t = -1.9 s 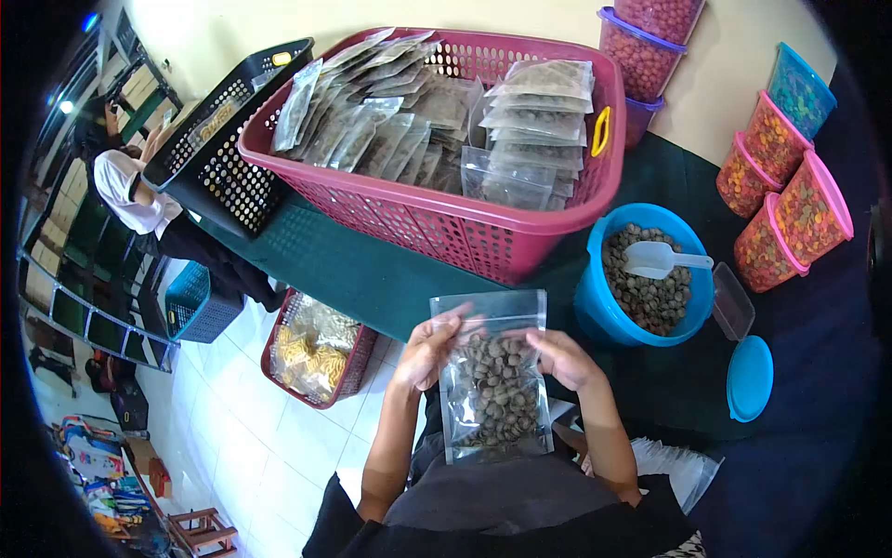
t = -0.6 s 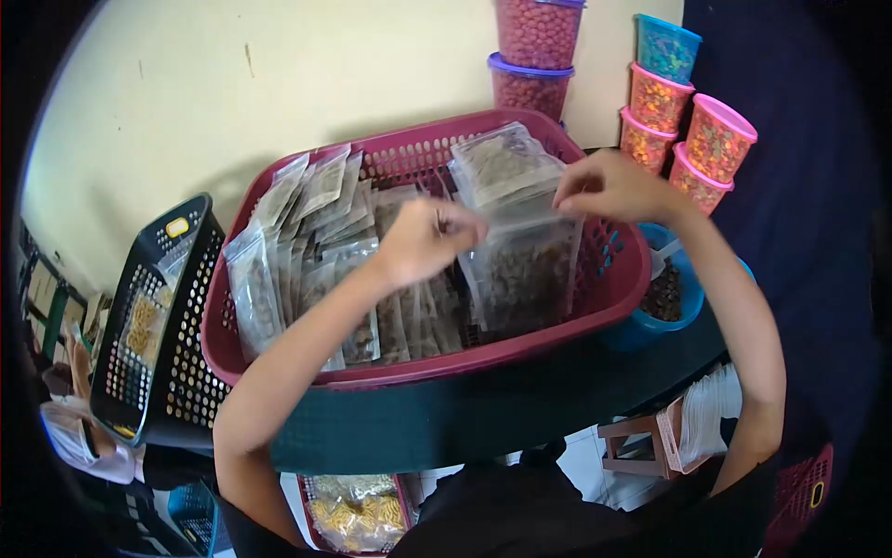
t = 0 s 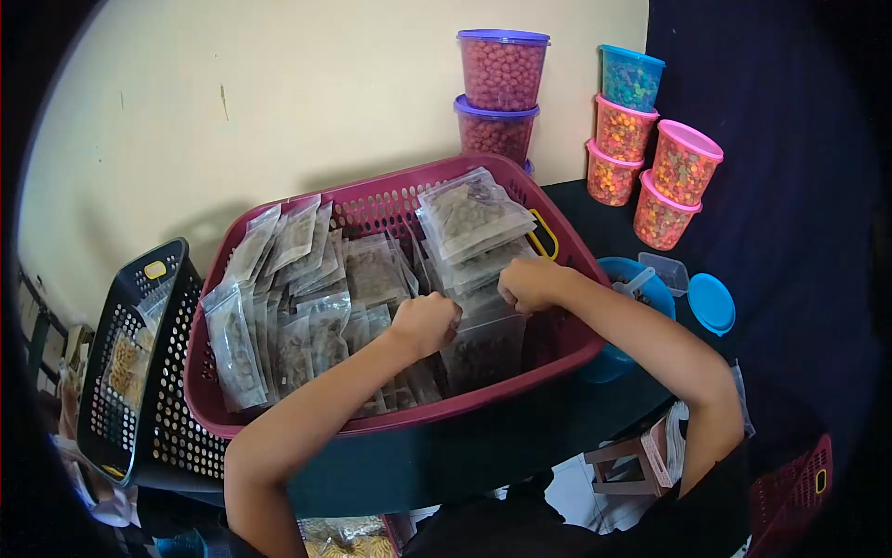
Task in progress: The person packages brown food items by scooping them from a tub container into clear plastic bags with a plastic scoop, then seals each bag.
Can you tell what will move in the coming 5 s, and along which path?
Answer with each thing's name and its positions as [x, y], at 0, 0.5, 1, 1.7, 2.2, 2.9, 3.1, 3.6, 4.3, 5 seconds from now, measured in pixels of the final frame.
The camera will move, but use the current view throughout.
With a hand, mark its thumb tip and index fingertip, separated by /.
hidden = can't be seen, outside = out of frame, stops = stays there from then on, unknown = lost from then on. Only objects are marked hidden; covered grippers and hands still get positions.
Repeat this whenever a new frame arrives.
left hand: [449, 334]/[447, 327] [450, 339]/[450, 330] [448, 344]/[451, 338] [443, 347]/[441, 338] [442, 341]/[441, 336] [446, 319]/[437, 299] [408, 445]/[399, 395] [560, 521]/[551, 506] [695, 538]/[706, 529] [668, 435]/[666, 438]
right hand: [525, 307]/[514, 307] [526, 308]/[519, 306] [533, 317]/[524, 307] [535, 316]/[527, 307] [536, 310]/[528, 300] [523, 297]/[519, 284] [520, 294]/[520, 283] [591, 486]/[588, 483] [681, 494]/[677, 489] [689, 455]/[693, 450]

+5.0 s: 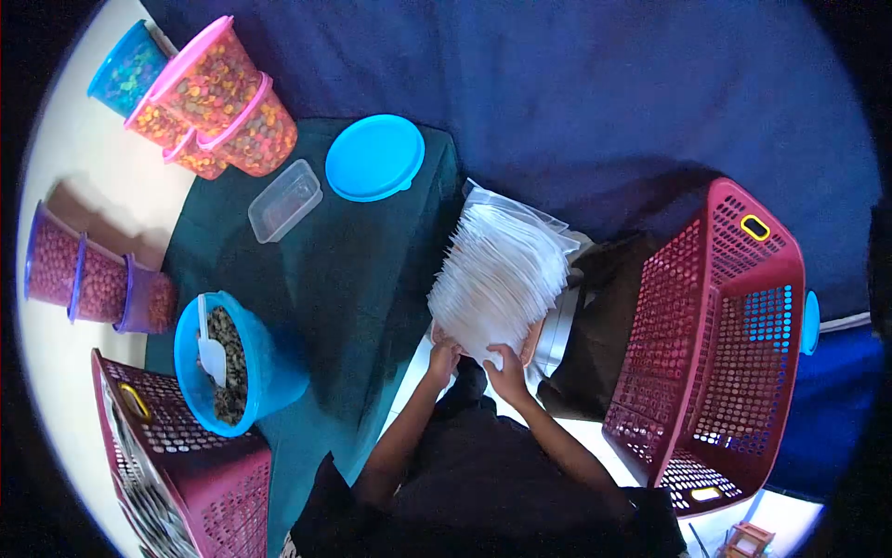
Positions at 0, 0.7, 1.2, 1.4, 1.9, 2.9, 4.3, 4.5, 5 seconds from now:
clear plastic zip pouch: [471, 332] [465, 328] [429, 362] [423, 398] [398, 471] [286, 548] [277, 519] [280, 511] [284, 505]
left hand: [452, 337]/[458, 336] [449, 335]/[447, 334] [432, 371]/[426, 380] [431, 413]/[421, 422] [425, 510]/[413, 513] outside/[269, 543] [310, 529]/[222, 502] [309, 514]/[229, 490] [302, 499]/[240, 500]
right hand: [483, 361]/[489, 346] [465, 363]/[457, 334] [453, 360]/[458, 331] [442, 376]/[451, 343] [412, 516]/[379, 436] outside/[247, 525] [282, 518]/[232, 486] [280, 518]/[233, 487] [188, 339]/[166, 336]

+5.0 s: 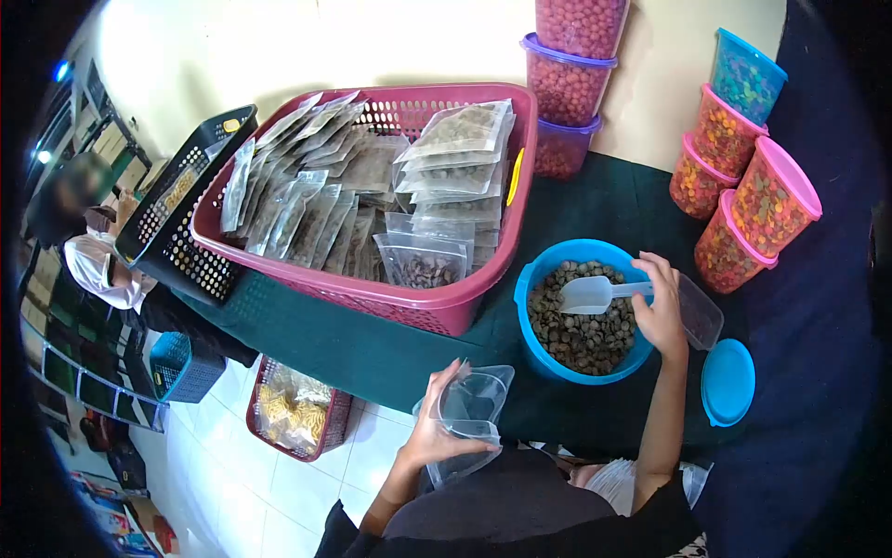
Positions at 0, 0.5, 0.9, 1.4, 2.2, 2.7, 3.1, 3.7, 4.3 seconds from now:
clear plastic zip pouch: [467, 418] [424, 391] [425, 370] [438, 371] [466, 388] [462, 414] [427, 383] [376, 386] [380, 387]
translucent plastic scoop: [599, 293] [614, 288] [592, 343] [498, 397] [500, 407] [485, 421] [450, 388] [386, 408] [407, 376]
left hand: [494, 450]/[458, 364] [462, 422]/[428, 351] [460, 410]/[447, 344] [465, 412]/[486, 359] [480, 426]/[510, 379] [481, 449]/[514, 406] [310, 427]/[278, 393] [361, 399]/[352, 379] [378, 395]/[366, 374]
right hand: [639, 295]/[639, 263] [646, 303]/[646, 293] [634, 356]/[626, 337] [532, 420]/[525, 390] [511, 418]/[504, 404] [505, 433]/[497, 417] [477, 418]/[467, 391] [409, 429]/[401, 417] [409, 403]/[405, 409]

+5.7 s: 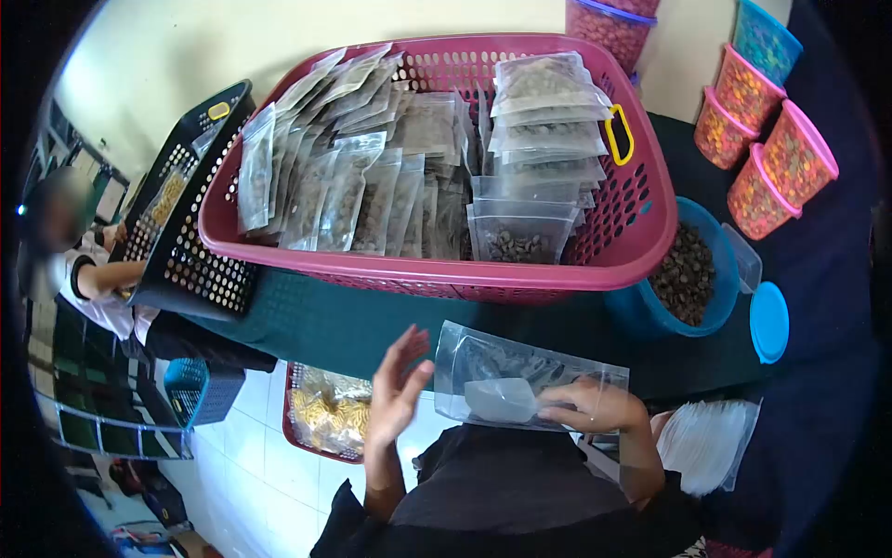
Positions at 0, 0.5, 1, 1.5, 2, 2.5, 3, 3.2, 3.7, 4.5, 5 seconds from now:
clear plastic zip pouch: [527, 382] [531, 384] [536, 394] [543, 391] [594, 361] [594, 356] [594, 355] [585, 352] [590, 354] [594, 362] [614, 354]
translucent plastic scoop: [513, 400] [514, 397] [510, 405] [518, 400] [583, 367] [582, 360] [602, 352] [612, 347] [733, 232] [665, 219] [656, 258]
left hand: [429, 364]/[414, 327] [482, 367]/[459, 346] [455, 342]/[481, 366] [471, 347]/[486, 351] [557, 345]/[548, 339] [587, 403]/[575, 317] [612, 396]/[581, 310] [604, 391]/[569, 312] [611, 400]/[563, 313] [622, 405]/[565, 327] [642, 392]/[589, 323]
right hand: [544, 417]/[537, 409] [538, 419]/[535, 408] [536, 425]/[530, 412] [539, 418]/[539, 408] [590, 372]/[598, 370] [594, 367]/[598, 358] [583, 367]/[584, 356] [626, 369]/[640, 362] [738, 252]/[744, 251] [690, 221]/[685, 214] [672, 247]/[665, 246]

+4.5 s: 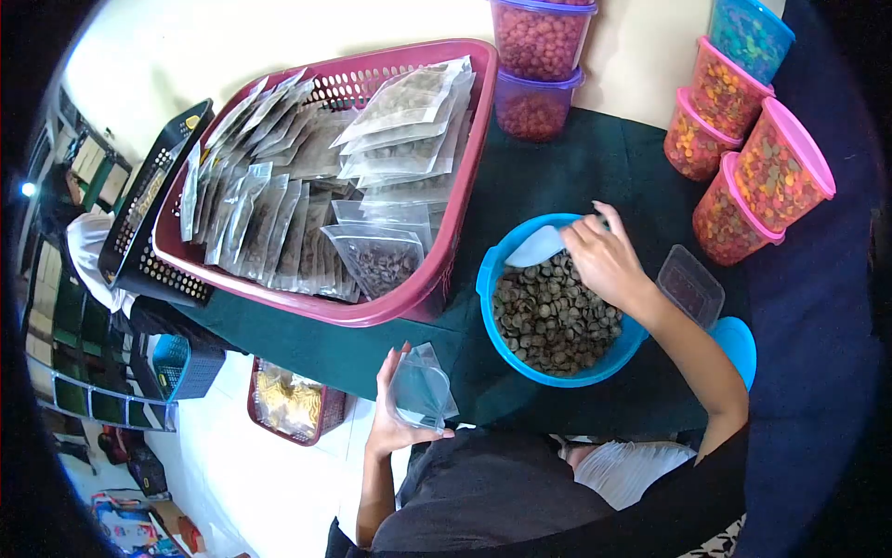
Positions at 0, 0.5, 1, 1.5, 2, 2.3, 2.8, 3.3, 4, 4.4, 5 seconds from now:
clear plastic zip pouch: [421, 389] [446, 387] [481, 387] [469, 387] [476, 386] [469, 389] [463, 380] [461, 391] [455, 394] [458, 393] [463, 391]
translucent plastic scoop: [545, 243] [521, 288] [560, 316] [561, 305] [556, 317] [535, 368] [479, 388] [572, 285] [532, 258] [534, 304] [573, 344]
left hand: [453, 440]/[393, 350] [476, 433]/[423, 349] [501, 430]/[467, 349] [490, 432]/[455, 352] [488, 433]/[458, 339] [478, 433]/[462, 345] [475, 426]/[476, 356] [463, 438]/[461, 347] [475, 441]/[436, 351] unknown
right hand: [581, 246]/[574, 237] [546, 277]/[537, 275] [591, 309]/[581, 303] [578, 294]/[583, 293] [581, 306]/[578, 312] [565, 363]/[572, 361] [474, 408]/[488, 400] [599, 307]/[614, 289] [555, 255]/[535, 243] [556, 299]/[533, 295] [588, 329]/[587, 329]

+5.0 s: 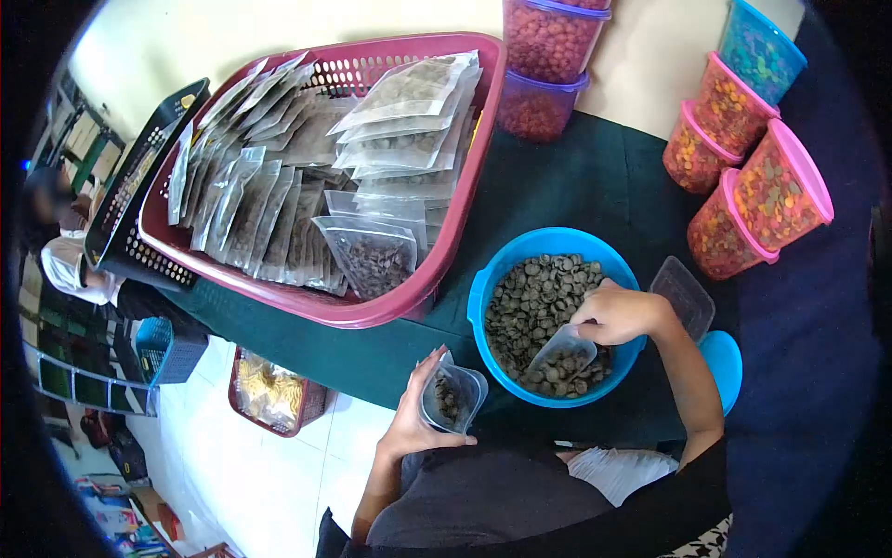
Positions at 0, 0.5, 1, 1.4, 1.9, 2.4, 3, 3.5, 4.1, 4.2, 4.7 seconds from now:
clear plastic zip pouch: [452, 395] [449, 390] [457, 390] [452, 398] [434, 394] [426, 392] [426, 393] [449, 388] [452, 373] [448, 373] [437, 372]
translucent plastic scoop: [566, 352] [563, 321] [526, 378] [458, 409] [436, 398] [596, 328] [588, 300] [655, 324] [597, 356] [597, 360] [583, 381]
left hand: [472, 445]/[439, 355] [457, 439]/[442, 347] [453, 433]/[452, 348] [447, 436]/[454, 357] [435, 435]/[434, 351] [428, 428]/[415, 373] [450, 446]/[400, 370] [476, 433]/[427, 372] [470, 423]/[413, 355] [466, 426]/[417, 356] [444, 435]/[413, 356]
right hand: [582, 337]/[580, 337] [579, 300]/[580, 308] [552, 361]/[559, 372] [489, 409]/[497, 410] [452, 401]/[461, 401] [630, 335]/[645, 323] [629, 298]/[633, 262] [665, 311]/[676, 297] [588, 305]/[607, 309] [590, 315]/[608, 321] [603, 388]/[610, 393]

